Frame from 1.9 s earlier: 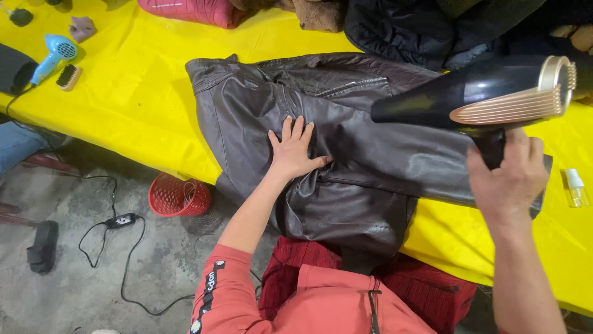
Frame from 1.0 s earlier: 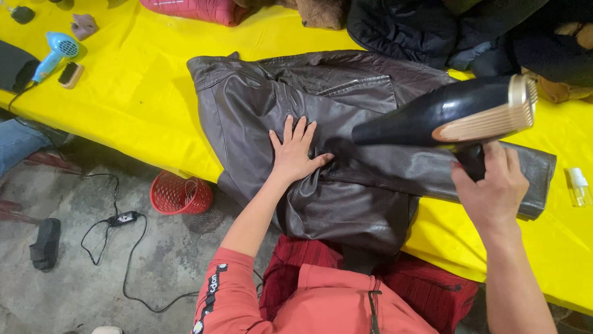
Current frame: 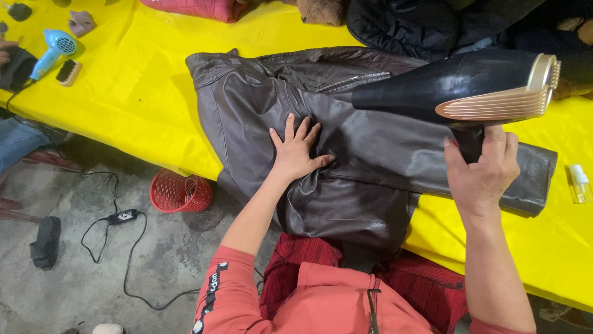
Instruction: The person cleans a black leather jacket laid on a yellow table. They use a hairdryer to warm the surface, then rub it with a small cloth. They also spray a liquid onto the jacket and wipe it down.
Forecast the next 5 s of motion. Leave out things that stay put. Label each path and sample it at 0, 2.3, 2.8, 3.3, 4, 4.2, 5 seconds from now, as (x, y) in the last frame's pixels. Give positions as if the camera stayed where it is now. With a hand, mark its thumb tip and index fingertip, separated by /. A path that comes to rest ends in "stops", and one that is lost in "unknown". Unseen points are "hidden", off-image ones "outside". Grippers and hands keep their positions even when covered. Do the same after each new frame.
left hand: (332, 156)/(318, 124) (330, 161)/(315, 128) (329, 164)/(316, 130) (307, 112)/(303, 90) (309, 122)/(305, 89) (374, 183)/(376, 142) outside

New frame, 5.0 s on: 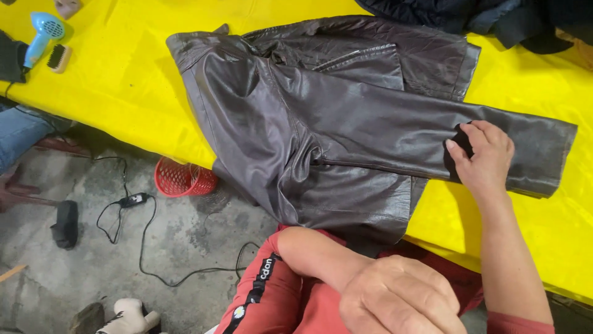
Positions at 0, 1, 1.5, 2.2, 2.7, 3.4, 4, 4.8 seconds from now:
cloth-tipped wooden applicator stick: outside outside outside outside outside (477, 174) (497, 204) (446, 169)
left hand: outside (397, 280)/(396, 265) (378, 159)/(376, 109) (378, 160)/(375, 104) (368, 151)/(353, 104) (371, 159)/(353, 114) (369, 160)/(357, 115) (370, 161)/(351, 112)
right hand: (451, 142)/(462, 126) (453, 140)/(464, 124) (473, 139)/(503, 119) outside outside (450, 160)/(439, 139) (477, 182)/(460, 160) (422, 166)/(417, 134)

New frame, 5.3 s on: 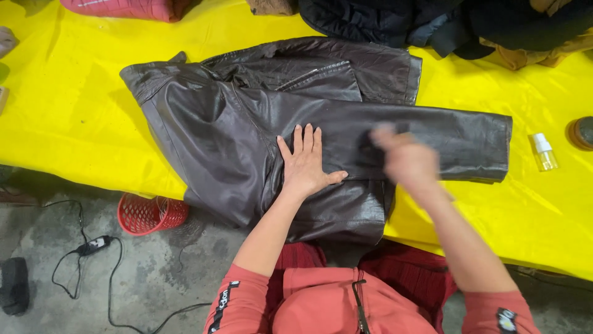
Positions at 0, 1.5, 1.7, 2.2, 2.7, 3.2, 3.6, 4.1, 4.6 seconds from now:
cloth-tipped wooden applicator stick: (414, 164) (353, 135) (375, 117) (427, 133) (454, 140) (438, 148) (388, 151) (366, 158) (397, 176)
left hand: (344, 177)/(317, 131) (343, 176)/(309, 130) (344, 176)/(309, 130) (345, 175)/(309, 129) (346, 175)/(310, 129) (347, 177)/(311, 128) (302, 134)/(275, 114) (280, 135)/(269, 117) (284, 137)/(274, 117)
right hand: (395, 158)/(384, 134) (339, 125)/(322, 118) (355, 106)/(344, 98) (408, 119)/(403, 106) (432, 124)/(421, 108) (411, 134)/(405, 125) (366, 144)/(348, 137) (342, 153)/(327, 148) (376, 169)/(357, 158)

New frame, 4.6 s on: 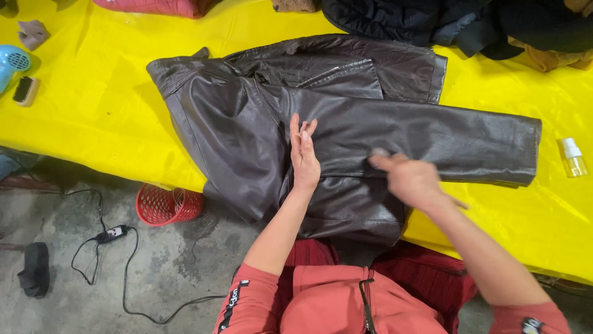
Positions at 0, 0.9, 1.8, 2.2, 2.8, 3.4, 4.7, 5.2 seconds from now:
cloth-tipped wooden applicator stick: (418, 179) (383, 158) (482, 178) (465, 180) (466, 178) (471, 176) (415, 157) (419, 155)
left hand: (304, 136)/(294, 115) (317, 140)/(296, 118) (366, 165)/(347, 133) (366, 163)/(347, 131) (366, 163)/(347, 132) (367, 163)/(347, 131) (367, 170)/(355, 137) (367, 171)/(356, 136)
right hand: (396, 171)/(376, 160) (363, 150)/(345, 142) (454, 163)/(435, 148) (448, 161)/(434, 146) (447, 159)/(435, 144) (451, 158)/(438, 143) (393, 149)/(371, 133) (397, 148)/(372, 133)

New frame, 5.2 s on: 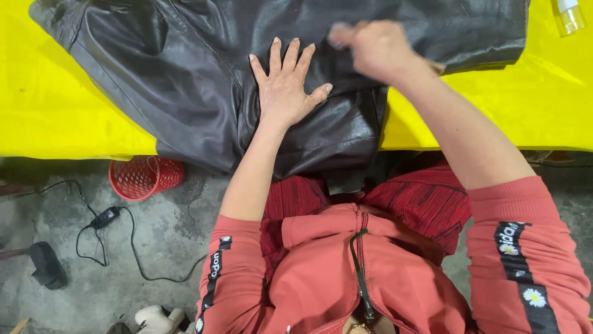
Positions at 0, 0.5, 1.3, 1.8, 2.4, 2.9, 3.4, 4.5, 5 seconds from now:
cloth-tipped wooden applicator stick: (386, 51) (436, 77) (555, 51) (561, 67) (568, 70) (568, 70) (568, 70) hidden (553, 66)
left hand: (330, 86)/(311, 46) (329, 86)/(309, 46) (336, 80)/(318, 41) (367, 82)/(358, 39) (330, 63)/(307, 18) (280, 99)/(279, 84) (281, 119)/(269, 111) (350, 72)/(326, 10) (394, 79)/(378, 20)
right hand: (363, 51)/(331, 38) (409, 70)/(378, 62) (550, 41)/(539, 6) (558, 46)/(558, 3) (425, 46)/(431, 19) (487, 67)/(473, 48) (484, 96)/(466, 77) (526, 12)/outside (547, 54)/(553, 23)

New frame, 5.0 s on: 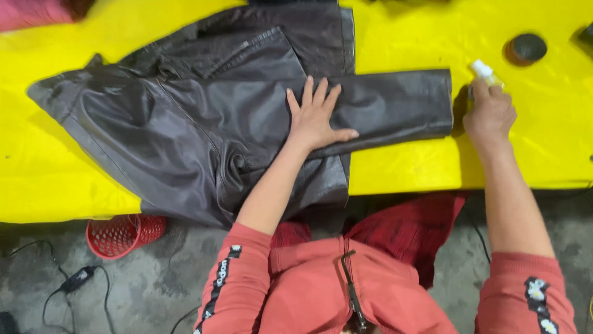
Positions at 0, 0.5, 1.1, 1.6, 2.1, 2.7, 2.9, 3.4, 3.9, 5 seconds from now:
cloth-tipped wooden applicator stick: (485, 116) (417, 117) (408, 108) (419, 102) (431, 110) (415, 160) (448, 146) (446, 109) (446, 96) (472, 132)
right hand: (479, 107)/(477, 84) (406, 104)/(387, 88) (388, 87)/(384, 80) (405, 77)/(404, 74) (415, 86)/(410, 77) (380, 143)/(373, 130) (418, 124)/(414, 115) (430, 88)/(425, 76) (429, 73)/(431, 70) (448, 112)/(449, 98)

